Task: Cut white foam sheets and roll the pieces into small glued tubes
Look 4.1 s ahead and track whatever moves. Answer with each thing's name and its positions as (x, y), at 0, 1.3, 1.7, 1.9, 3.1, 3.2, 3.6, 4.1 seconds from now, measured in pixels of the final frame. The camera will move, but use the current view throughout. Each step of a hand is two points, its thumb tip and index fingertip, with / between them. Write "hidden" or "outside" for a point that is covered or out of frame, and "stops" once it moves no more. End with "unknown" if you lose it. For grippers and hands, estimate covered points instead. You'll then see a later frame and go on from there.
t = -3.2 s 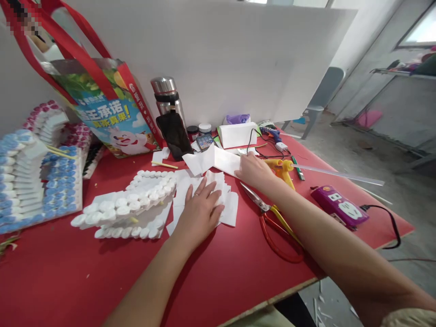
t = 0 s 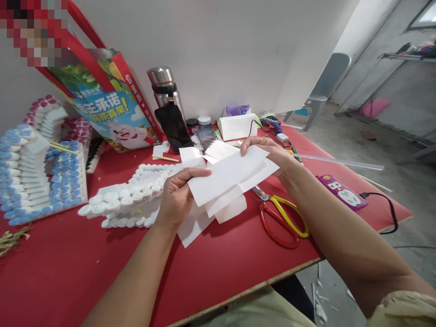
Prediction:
white foam sheet: (232, 176) (217, 168) (220, 166) (223, 167) (226, 206) (228, 205) (225, 195) (225, 186)
left hand: (204, 180)/(208, 172) (200, 168)/(196, 167) (205, 173)/(202, 169) (207, 174)/(207, 173) (229, 191)/(241, 218) (230, 193)/(237, 214) (230, 192)/(231, 196) (233, 194)/(229, 190)
right hand: (247, 150)/(244, 153) (236, 161)/(231, 153) (240, 163)/(236, 156) (244, 158)/(240, 154) (253, 176)/(243, 187) (253, 175)/(245, 185) (241, 160)/(239, 163) (226, 166)/(233, 163)

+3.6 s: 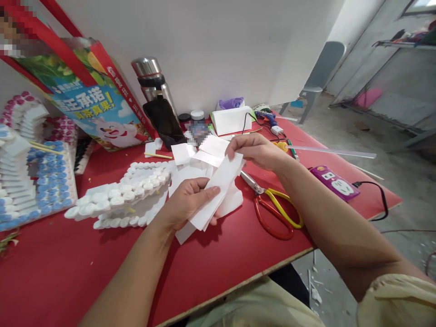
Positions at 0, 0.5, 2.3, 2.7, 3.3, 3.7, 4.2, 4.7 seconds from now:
red and yellow scissors: (272, 204) (272, 204) (304, 192) (273, 193) (246, 191) (248, 189) (245, 179) (250, 201)
white foam sheet: (218, 191) (218, 182) (199, 159) (202, 159) (208, 162) (207, 159) (194, 175) (177, 162)
left hand: (222, 188)/(224, 191) (226, 189)/(222, 185) (203, 169)/(212, 170) (206, 169)/(215, 172) (211, 173)/(220, 181) (210, 173)/(218, 180) (203, 171)/(211, 175) (186, 165)/(173, 151)
right hand: (234, 154)/(231, 157) (218, 161)/(226, 158) (293, 200)/(285, 189) (265, 209)/(259, 193) (240, 211)/(240, 194) (237, 206)/(238, 191) (231, 188)/(238, 184) (244, 203)/(245, 192)

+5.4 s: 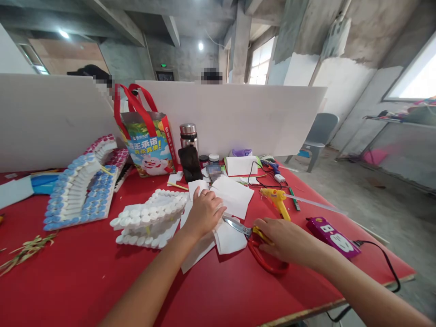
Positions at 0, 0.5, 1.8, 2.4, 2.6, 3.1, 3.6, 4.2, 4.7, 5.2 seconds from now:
red and yellow scissors: (259, 240) (268, 241) (267, 245) stops
white foam sheet: hidden (208, 204) (219, 191) (222, 199) (222, 199) (223, 200) (222, 206) (218, 200) stops
left hand: (225, 208)/(223, 207) (211, 210)/(213, 212) (204, 194)/(203, 189) (207, 197)/(209, 191) (206, 197)/(209, 191) (201, 200)/(204, 199) (209, 200)/(201, 204) (207, 195)/(207, 192) (215, 200)/(214, 194) (212, 203)/(214, 202)
right hand: (264, 243)/(260, 237) (275, 244)/(272, 242) (231, 189)/(229, 195) (231, 195)/(231, 195) (232, 194)/(231, 194) (238, 189)/(237, 188) (234, 193)/(235, 198) (231, 195)/(233, 190) (229, 199)/(229, 192) (237, 197)/(235, 193)

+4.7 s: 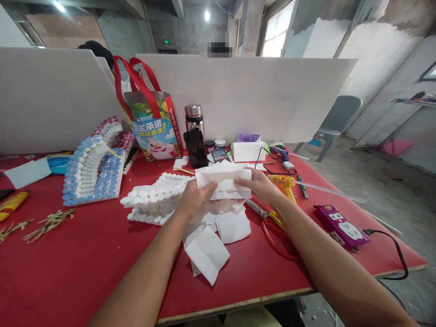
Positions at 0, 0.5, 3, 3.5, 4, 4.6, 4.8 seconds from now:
red and yellow scissors: (272, 225) (272, 225) (272, 225) (275, 225) (264, 200) (255, 178) (258, 191)
white foam sheet: (223, 183) (226, 181) (218, 193) (217, 190) (203, 172) (207, 175) (207, 177)
left hand: (220, 183)/(219, 177) (217, 185)/(219, 185) (228, 201)/(226, 205) (224, 192)/(223, 192) (210, 175)/(208, 175) (214, 178)/(204, 164) (213, 181)/(211, 166)
right hand: (235, 182)/(235, 176) (243, 180)/(241, 177) unknown

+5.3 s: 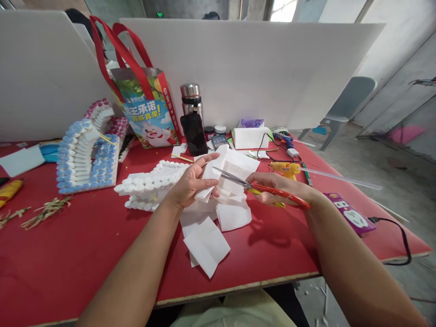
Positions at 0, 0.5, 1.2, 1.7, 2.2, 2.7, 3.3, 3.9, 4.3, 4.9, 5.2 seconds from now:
red and yellow scissors: (260, 189) (259, 189) (258, 190) (265, 176) (270, 168) (254, 176) (260, 198) stops
white foam sheet: (211, 174) (213, 180) (214, 182) (202, 164) (210, 157) hidden hidden hidden hidden hidden hidden
white foam sheet: hidden hidden hidden hidden (228, 183) (204, 148) (215, 156) (239, 180) (236, 173) (236, 180) (236, 181)
left hand: (220, 182)/(219, 156) (223, 188)/(223, 161) (226, 191)/(225, 164) (211, 161)/(205, 159) (224, 172)/(238, 159) (202, 149)/(199, 151) (216, 157)/(214, 153) (220, 161)/(228, 162) (220, 167)/(220, 160) (209, 170)/(212, 169) (205, 163)/(213, 170)
right hand: (257, 200)/(248, 194) (255, 198)/(247, 193) (249, 202)/(247, 193) (255, 178)/(253, 178) (261, 161)/(260, 168) (250, 176)/(253, 175) (232, 177)/(235, 162) (251, 165)/(245, 164) (252, 166)/(250, 161) (257, 168)/(254, 167) (260, 166)/(255, 168)

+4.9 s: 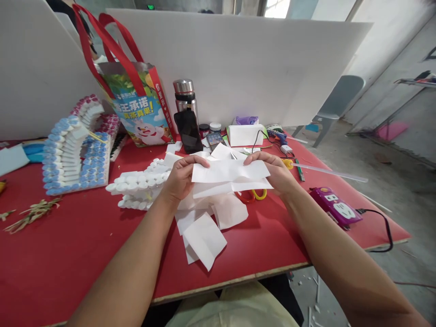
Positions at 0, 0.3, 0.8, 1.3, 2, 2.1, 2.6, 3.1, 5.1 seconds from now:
red and yellow scissors: (255, 193) (255, 193) (255, 193) (255, 193) (255, 193) (255, 193) (255, 193) (255, 193) (252, 179)
white foam sheet: (231, 176) (231, 177) (223, 174) (225, 171) (226, 170) (226, 170) (230, 178) (227, 189) (206, 153)
left hand: (203, 167)/(206, 166) (199, 160)/(208, 167) (209, 167)/(207, 159) (208, 158)/(210, 161) (214, 174)/(215, 166) (212, 172)/(214, 166) (201, 177)/(210, 178) (227, 194)/(225, 200) (211, 164)/(210, 162)
right hand: (252, 164)/(248, 164) (254, 162)/(249, 164) (245, 167)/(244, 157) (240, 171)/(240, 165) (243, 171)/(239, 164) (244, 172)/(241, 165) (251, 171)/(251, 171) (246, 177)/(242, 181) (246, 183)/(243, 179)

